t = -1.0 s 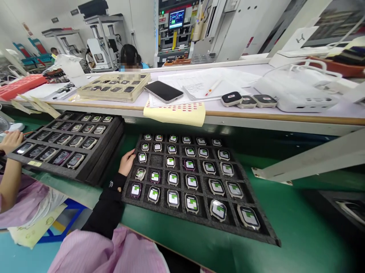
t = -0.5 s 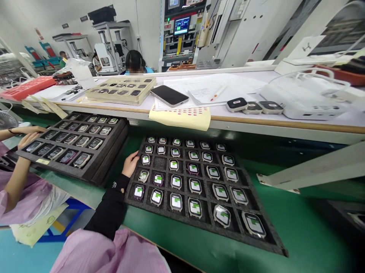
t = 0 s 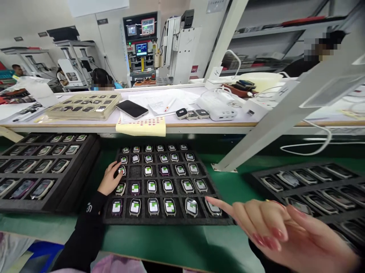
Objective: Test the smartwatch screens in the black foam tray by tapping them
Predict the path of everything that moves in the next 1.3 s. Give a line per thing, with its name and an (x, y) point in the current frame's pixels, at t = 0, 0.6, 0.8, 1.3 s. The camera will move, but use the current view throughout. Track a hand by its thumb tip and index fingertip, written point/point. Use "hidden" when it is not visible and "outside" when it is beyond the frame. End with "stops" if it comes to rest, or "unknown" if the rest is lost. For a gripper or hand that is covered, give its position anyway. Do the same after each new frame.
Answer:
left hand: (122, 171)/(122, 163) (124, 172)/(125, 167) (119, 174)/(119, 167) (122, 194)/(119, 178)
right hand: (283, 204)/(281, 246) (229, 220)/(223, 216) (255, 217)/(254, 216) (219, 201)/(216, 190)

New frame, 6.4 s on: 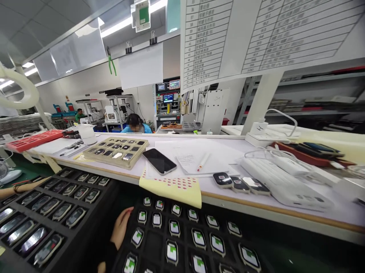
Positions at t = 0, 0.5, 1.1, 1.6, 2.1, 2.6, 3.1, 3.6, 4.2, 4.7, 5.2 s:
black foam tray of smartwatches: (186, 235) (191, 267) (191, 265) (183, 268) (185, 270) (188, 272) (193, 265) (194, 262) (193, 260) (191, 256) (190, 255)
left hand: (131, 210)/(134, 209) (131, 220)/(135, 214) (137, 233)/(135, 216) outside/(124, 256) outside/(121, 258) outside/(124, 260) (130, 237)/(133, 225) (131, 222)/(135, 218) stops

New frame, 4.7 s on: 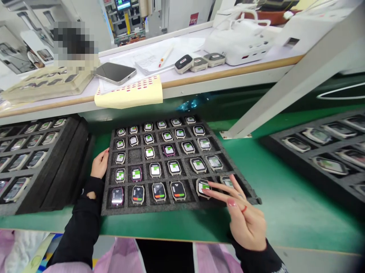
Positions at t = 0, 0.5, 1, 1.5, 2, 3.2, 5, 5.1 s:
black foam tray of smartwatches: (160, 152) (159, 152) (158, 152) (158, 152) (158, 151) (157, 150) (169, 163) (169, 163)
right hand: (228, 201)/(207, 193) (226, 198)/(207, 190) (225, 199)/(206, 193) (230, 196)/(212, 186) (222, 184)/(207, 182) (268, 197)/(245, 180) unknown

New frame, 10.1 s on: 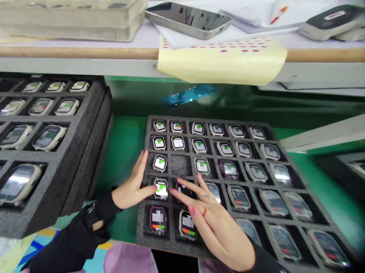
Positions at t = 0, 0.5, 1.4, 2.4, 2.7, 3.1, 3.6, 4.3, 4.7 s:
black foam tray of smartwatches: (215, 168) (215, 168) (217, 166) (221, 167) (223, 166) (225, 166) (226, 164) stops
left hand: (155, 186)/(147, 151) (155, 172)/(143, 147) (153, 156)/(142, 137) (153, 156)/(142, 136) (151, 149)/(143, 136) (151, 149)/(143, 137) (152, 148)/(144, 137) (153, 147)/(143, 137) (150, 144)/(143, 135)
right hand: (189, 207)/(171, 190) (197, 204)/(180, 186) (218, 178)/(198, 165) (273, 181)/(253, 160) (265, 183)/(236, 171) (279, 180)/(252, 164) (294, 186)/(263, 183) (328, 186)/(288, 180) (341, 178)/(309, 160)

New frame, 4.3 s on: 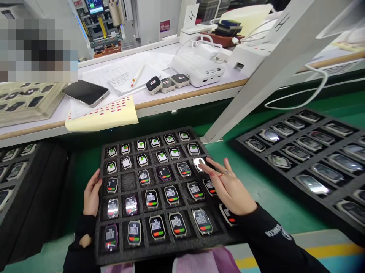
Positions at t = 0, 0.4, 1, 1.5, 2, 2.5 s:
left hand: (103, 178)/(100, 169) (102, 175)/(100, 167) (100, 169)/(100, 163) stops
right hand: (209, 175)/(197, 175) (219, 165)/(206, 156) (201, 153)/(194, 160) (210, 150)/(205, 140) (202, 152)/(192, 146) (204, 151)/(191, 148)

